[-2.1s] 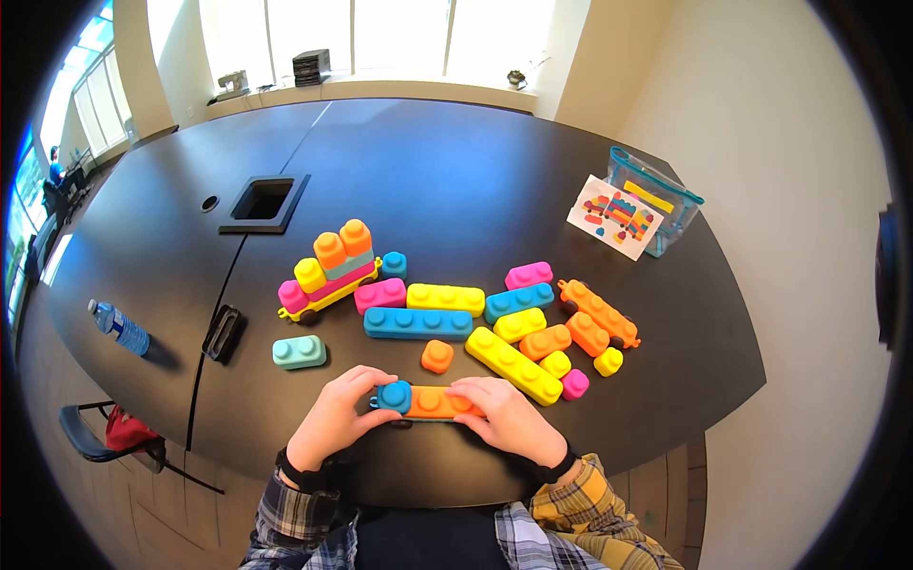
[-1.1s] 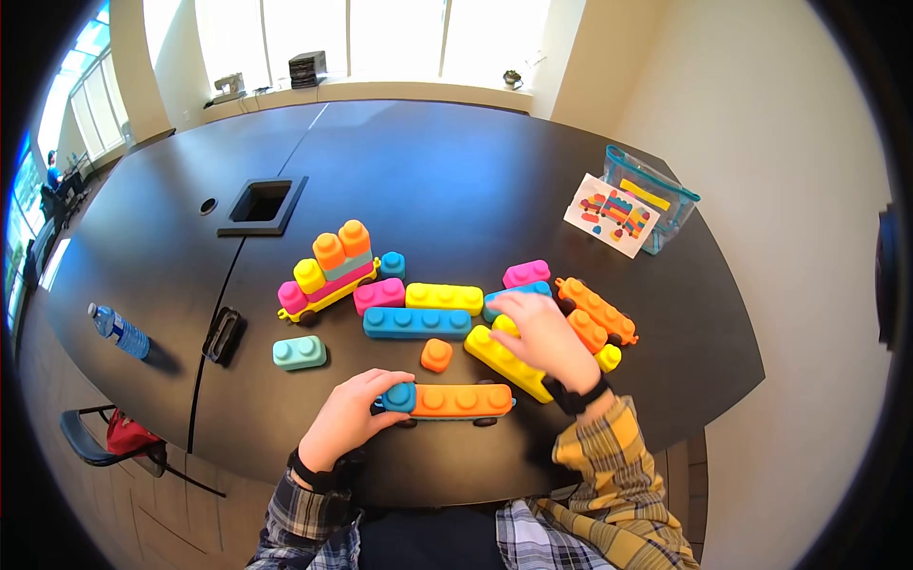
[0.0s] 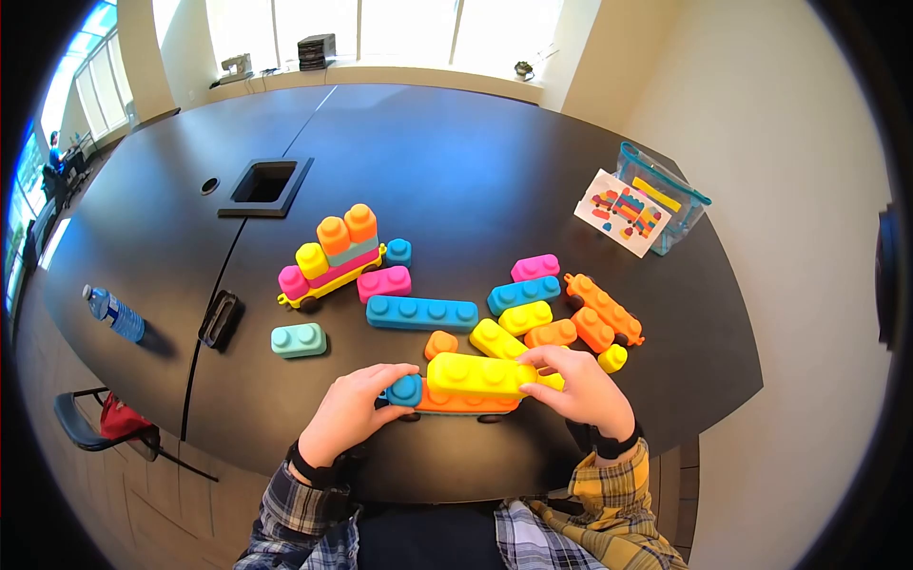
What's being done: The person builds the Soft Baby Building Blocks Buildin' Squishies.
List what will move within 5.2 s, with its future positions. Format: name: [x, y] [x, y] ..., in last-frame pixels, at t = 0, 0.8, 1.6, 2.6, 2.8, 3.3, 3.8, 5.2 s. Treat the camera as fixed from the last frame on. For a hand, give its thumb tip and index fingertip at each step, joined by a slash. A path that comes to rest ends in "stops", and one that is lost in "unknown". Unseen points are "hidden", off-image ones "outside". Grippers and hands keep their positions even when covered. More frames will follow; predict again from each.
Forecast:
pink two-stud block: [384, 282] [384, 282] [384, 282] [384, 282] [391, 281] [391, 282] [411, 334] [425, 375]
left hand: [411, 408]/[414, 367] [414, 397]/[413, 356] [417, 396]/[418, 355] [363, 315]/[370, 280] [364, 292]/[375, 268] [367, 287]/[373, 273] [378, 344]/[391, 317] [423, 393]/[414, 351]
right hand: [523, 386]/[523, 358] [492, 386]/[486, 358] [507, 394]/[509, 358] stops

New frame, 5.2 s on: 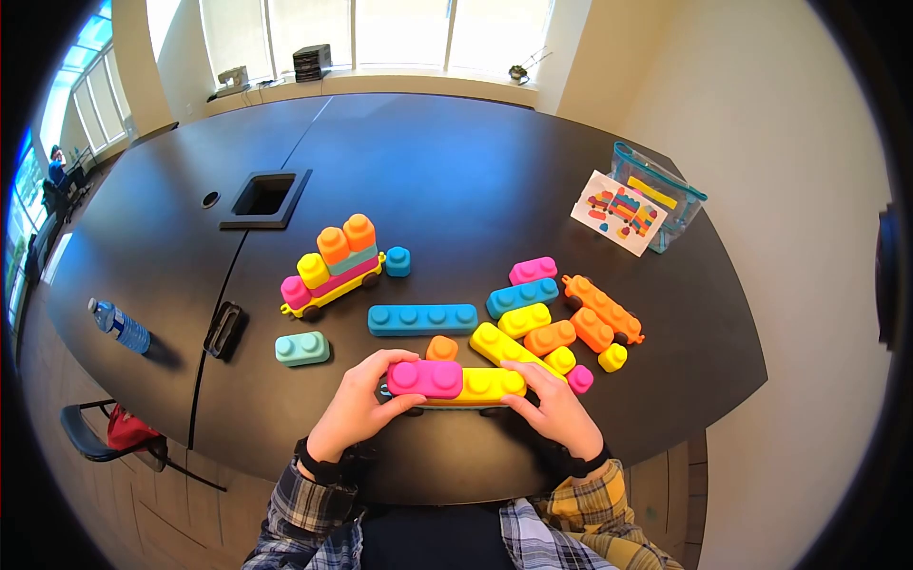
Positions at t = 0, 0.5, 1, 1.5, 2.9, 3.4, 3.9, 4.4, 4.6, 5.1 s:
yellow three-stud block: [485, 385] [487, 385] [485, 386] [485, 386] [477, 401] [476, 401] [476, 402] [469, 401] stops
pink two-stud block: [532, 269] [531, 270] [532, 270] [505, 348] [495, 380] [494, 380] [495, 380] [490, 379] [490, 386] [485, 394]
blue four-stud block: [422, 319] [422, 319] [422, 319] [422, 319] [422, 319] [422, 319] [423, 318] [441, 335] [458, 352] [455, 368]
left hand: [423, 396]/[414, 355] [420, 395]/[412, 354] [418, 394]/[410, 354] [418, 395]/[411, 352] [418, 394]/[410, 353] [372, 341]/[384, 313] [381, 334]/[387, 302] [384, 354]/[387, 303] [400, 379]/[400, 325] [405, 390]/[405, 343]
right hand: [503, 396]/[506, 361] [542, 270]/[547, 254] [547, 265]/[552, 255] [524, 348]/[533, 329] [508, 389]/[513, 354] [507, 388]/[512, 356] [506, 388]/[511, 356] [508, 384]/[520, 339] [517, 383]/[541, 321] [510, 382]/[517, 336]

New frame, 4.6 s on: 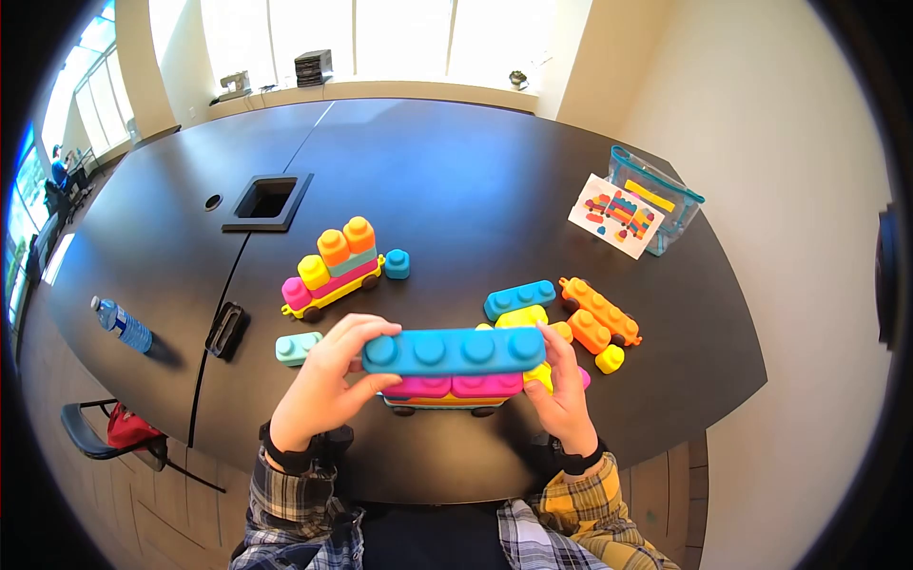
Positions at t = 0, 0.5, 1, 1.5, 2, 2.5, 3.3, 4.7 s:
mint toy wagon with orange and blue blocks: [444, 408] [442, 408] [443, 408] [445, 407] [443, 407] [442, 407] [443, 407] [466, 248]
yellow three-stud block: [466, 400] [463, 402] [463, 402] [465, 401] [463, 402] [462, 401] [462, 401] [474, 235]
pink two-stud block: [417, 386] [419, 394] [420, 394] [416, 394] [415, 394] [414, 395] [416, 395] [438, 214]
pink two-stud block: [486, 385] [482, 393] [481, 393] [482, 394] [481, 395] [481, 395] [481, 395] [491, 225]
blue four-stud block: [454, 351] [451, 367] [451, 370] [453, 371] [452, 372] [454, 372] [456, 373] [468, 199]
orange one-stud block: [440, 346] [440, 346] [440, 346] [440, 346] [437, 343] [375, 346] [391, 362] [427, 173]
left hand: [397, 377]/[398, 323] [402, 388]/[402, 342] [406, 387]/[404, 349] [403, 330]/[420, 306] [436, 360]/[450, 338] [376, 369]/[387, 312] [391, 388]/[401, 333] [435, 222]/[414, 194]
right hand: [513, 382]/[537, 321] [506, 381]/[513, 337] [509, 385]/[509, 347] [510, 386]/[510, 346] [508, 386]/[508, 346] [508, 387]/[510, 347] [510, 387]/[510, 348] [491, 247]/[498, 217]

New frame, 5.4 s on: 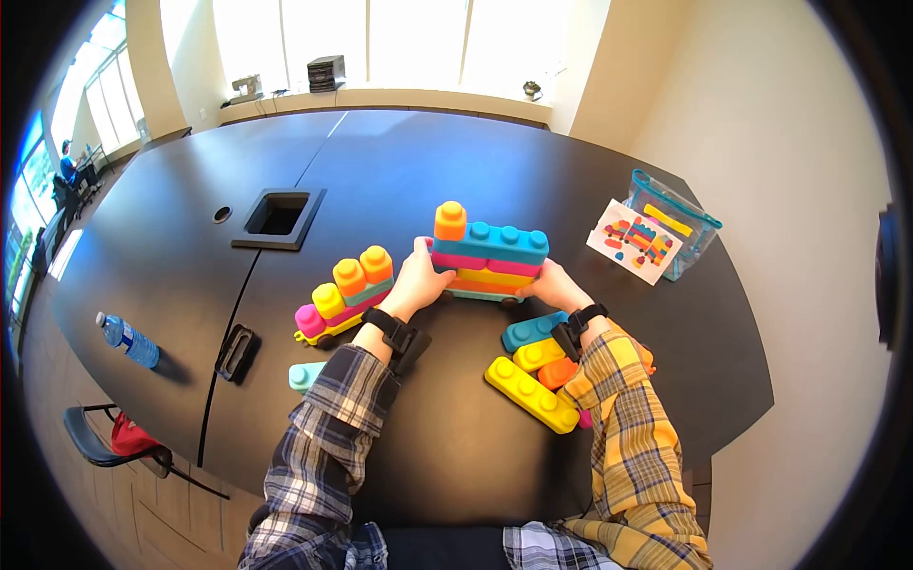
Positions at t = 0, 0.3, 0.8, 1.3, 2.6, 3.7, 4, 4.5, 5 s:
orange wheeled wagon base: [646, 359] [646, 359] [600, 324] [624, 337] [468, 439] [472, 447] [474, 450] [476, 468] [471, 469]
blue three-stud block: [534, 331] [534, 331] [534, 331] [534, 331] [534, 331] [537, 326] [547, 319] [455, 408] [453, 418]
left hand: [455, 269]/[431, 237] [458, 273]/[439, 243] [510, 344]/[515, 315] [527, 348]/[529, 322] [436, 443]/[445, 403] [430, 445]/[438, 402] [429, 445]/[437, 398] [426, 430]/[423, 377] [430, 434]/[432, 400]
right hand: [515, 290]/[513, 259] [542, 289]/[547, 257] [575, 327]/[570, 299] [612, 345]/[619, 324] [485, 439]/[474, 406] [567, 321]/[561, 307] [577, 319]/[576, 301] [494, 418]/[500, 391] [484, 429]/[492, 405]

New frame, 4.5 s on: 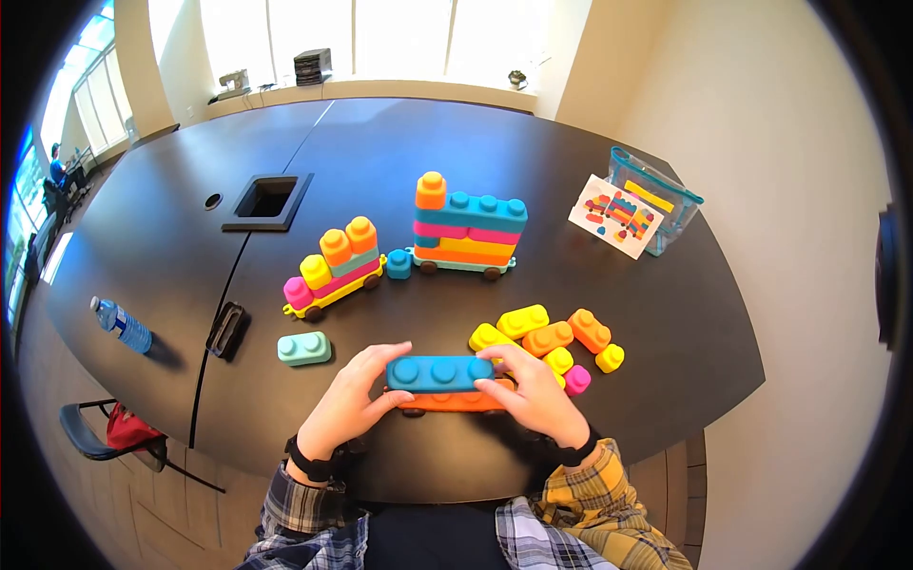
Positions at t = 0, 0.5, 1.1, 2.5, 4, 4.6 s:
yellow one-stud block: [558, 361] [558, 361] [558, 361] [560, 359] [503, 386] [504, 385]
left hand: [412, 392]/[407, 338] [416, 399]/[417, 364] stops
right hand: [478, 379]/[483, 353] [469, 394]/[477, 370] [471, 394]/[479, 373] [564, 360]/[573, 347] [510, 391]/[505, 369] [563, 338]/[566, 321]

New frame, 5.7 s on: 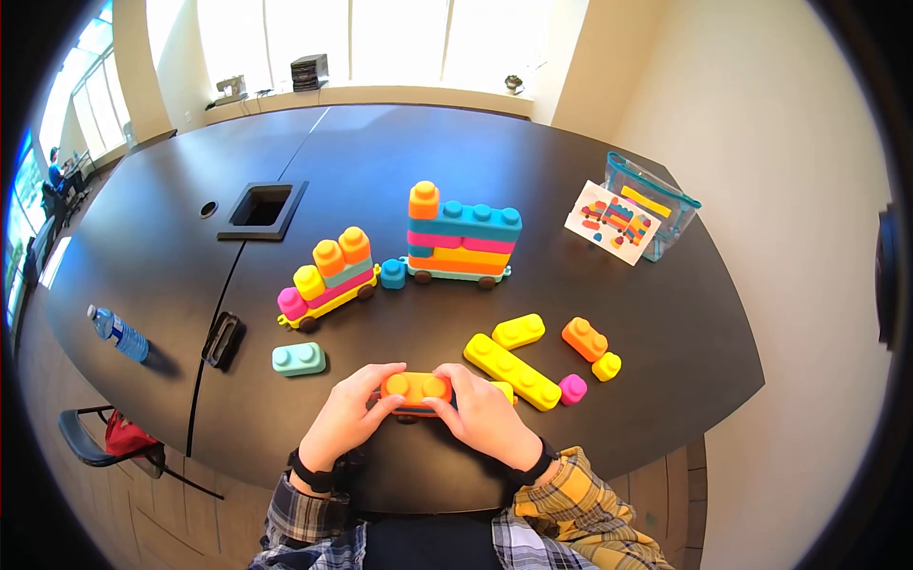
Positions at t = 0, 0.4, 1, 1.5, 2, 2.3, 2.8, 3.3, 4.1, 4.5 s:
orange wheeled wagon base: [421, 415] [423, 416] [447, 416] stops
blue three-stud block: [418, 410] [423, 412] [465, 400] [468, 398] [462, 405] [458, 409] [450, 411] stops
orange two-stud block: [583, 338] [583, 338] [583, 338] [581, 337] [567, 330] [494, 387] stops
left hand: [401, 395]/[402, 362] [407, 397]/[406, 365] [417, 400]/[412, 361] [423, 404]/[416, 372] unknown
right hand: [426, 398]/[439, 367] [432, 399]/[443, 370] [477, 379]/[492, 348] [582, 344]/[590, 318] [567, 344]/[573, 314] [506, 399]/[497, 369] [495, 406]/[485, 377] [501, 399]/[501, 365] [510, 388]/[508, 364] [541, 327]/[536, 306]

